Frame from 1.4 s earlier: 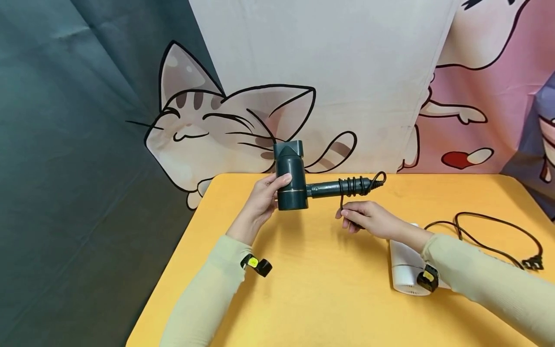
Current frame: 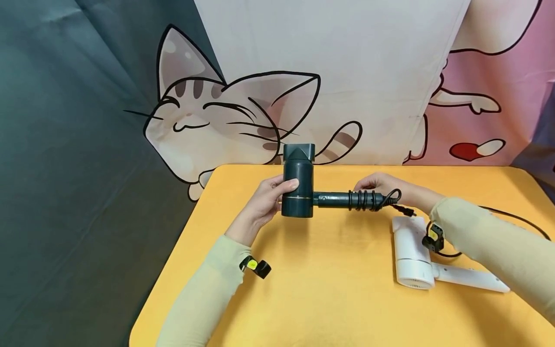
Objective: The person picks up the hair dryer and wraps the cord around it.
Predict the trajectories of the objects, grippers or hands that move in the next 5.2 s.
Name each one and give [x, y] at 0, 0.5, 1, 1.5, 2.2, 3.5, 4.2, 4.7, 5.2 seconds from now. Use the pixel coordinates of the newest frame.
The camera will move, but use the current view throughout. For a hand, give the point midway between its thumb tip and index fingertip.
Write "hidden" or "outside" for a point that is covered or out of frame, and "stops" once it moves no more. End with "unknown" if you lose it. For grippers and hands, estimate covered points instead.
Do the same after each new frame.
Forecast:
dark green hair dryer with cord: [298, 186] [299, 189] [299, 191] [300, 191] [296, 182] [299, 175] [307, 185] [316, 191] [317, 196]
left hand: [298, 181] [301, 184] [300, 186] [301, 184] [296, 174] [299, 169] [306, 181] [316, 188] [319, 194]
right hand: [355, 200] [355, 190] [353, 187] [347, 190] [343, 200] [340, 214] [354, 220] [352, 221] [344, 226]

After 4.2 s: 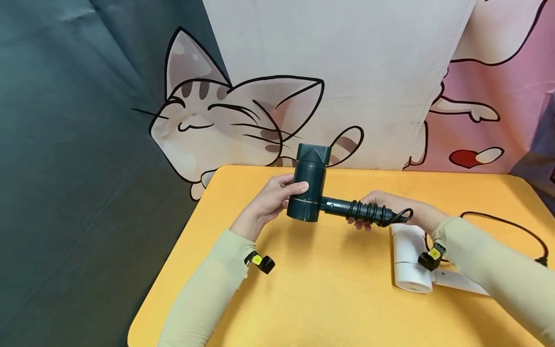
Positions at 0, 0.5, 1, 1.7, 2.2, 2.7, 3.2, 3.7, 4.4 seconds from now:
dark green hair dryer with cord: [309, 187] [318, 193] [319, 198] [322, 202] [324, 205] [322, 202] [325, 198] [325, 197] [332, 174]
left hand: [308, 183] [318, 190] [320, 196] [323, 202] [326, 205] [324, 202] [326, 199] [327, 196] [295, 169]
right hand: [354, 222] [352, 223] [344, 228] [342, 245] [344, 250] [340, 246] [339, 240] [338, 239] [336, 214]

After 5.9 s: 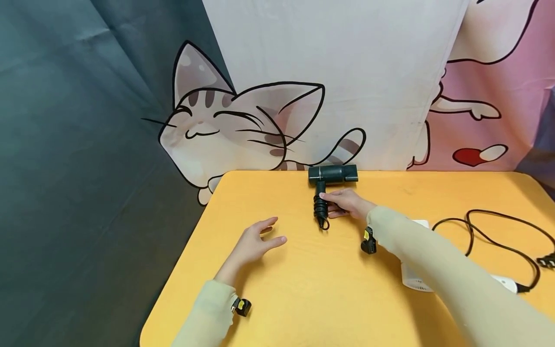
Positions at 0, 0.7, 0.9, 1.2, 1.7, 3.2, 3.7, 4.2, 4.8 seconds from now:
white hair dryer with black cord: [413, 274] [413, 274] [413, 274] [413, 274] [413, 274] [415, 250] [408, 238] [384, 214] [359, 206]
left hand: [280, 229] [286, 228] [290, 227] [298, 223] [314, 215] [349, 222] [363, 228] [372, 212] [362, 207]
right hand: [321, 197] [330, 203] [336, 200] [352, 197] [392, 201] [459, 280] [445, 265] [427, 240] [400, 230]

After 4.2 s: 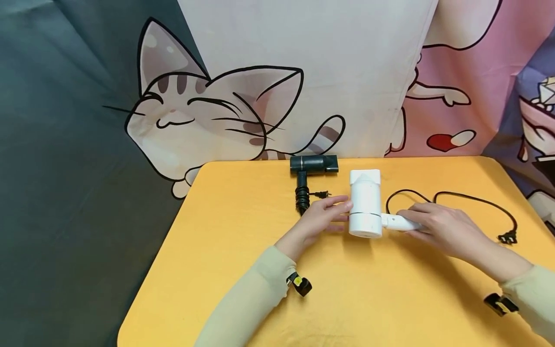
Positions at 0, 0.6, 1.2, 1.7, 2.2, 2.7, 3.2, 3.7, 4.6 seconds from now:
white hair dryer with black cord: [365, 204] [341, 197] [328, 198] [313, 193] [298, 185] [292, 182] [290, 182] [296, 190] [296, 187]
left hand: [352, 201] [343, 196] [333, 196] [318, 190] [301, 184] [294, 182] [292, 181] [298, 189] [300, 184]
right hand: [404, 226] [379, 217] [364, 218] [379, 198] [401, 197] [402, 199] [400, 194] [394, 190] [354, 194]

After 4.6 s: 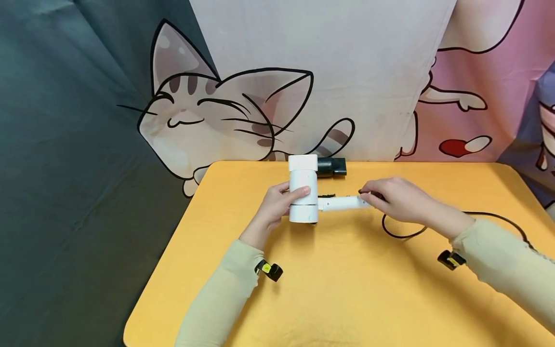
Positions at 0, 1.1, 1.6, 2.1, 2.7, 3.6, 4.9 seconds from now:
white hair dryer with black cord: [304, 190] [304, 189] [307, 193] [303, 189] [301, 186] [295, 178] [298, 183]
left hand: [307, 187] [306, 187] [309, 191] [307, 187] [305, 184] [297, 175] [299, 182]
right hand: [361, 198] [378, 216] [388, 205] [376, 195] [373, 193] [367, 215] [374, 220]

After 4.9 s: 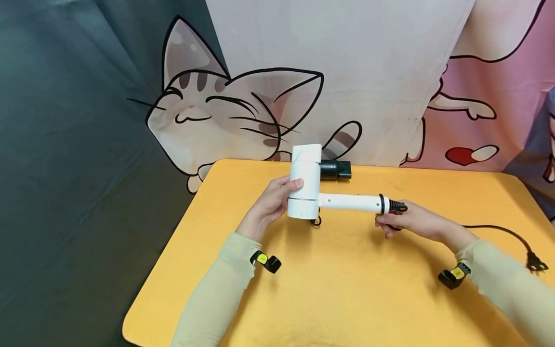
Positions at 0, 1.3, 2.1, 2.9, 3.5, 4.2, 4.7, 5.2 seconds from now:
white hair dryer with black cord: [304, 183] [312, 194] [317, 188] [312, 181] stops
left hand: [305, 183] [313, 192] [318, 185] [314, 178] stops
right hand: [379, 223] [376, 209] [380, 210] [381, 211] [375, 227] [372, 222] [371, 225] [370, 221]

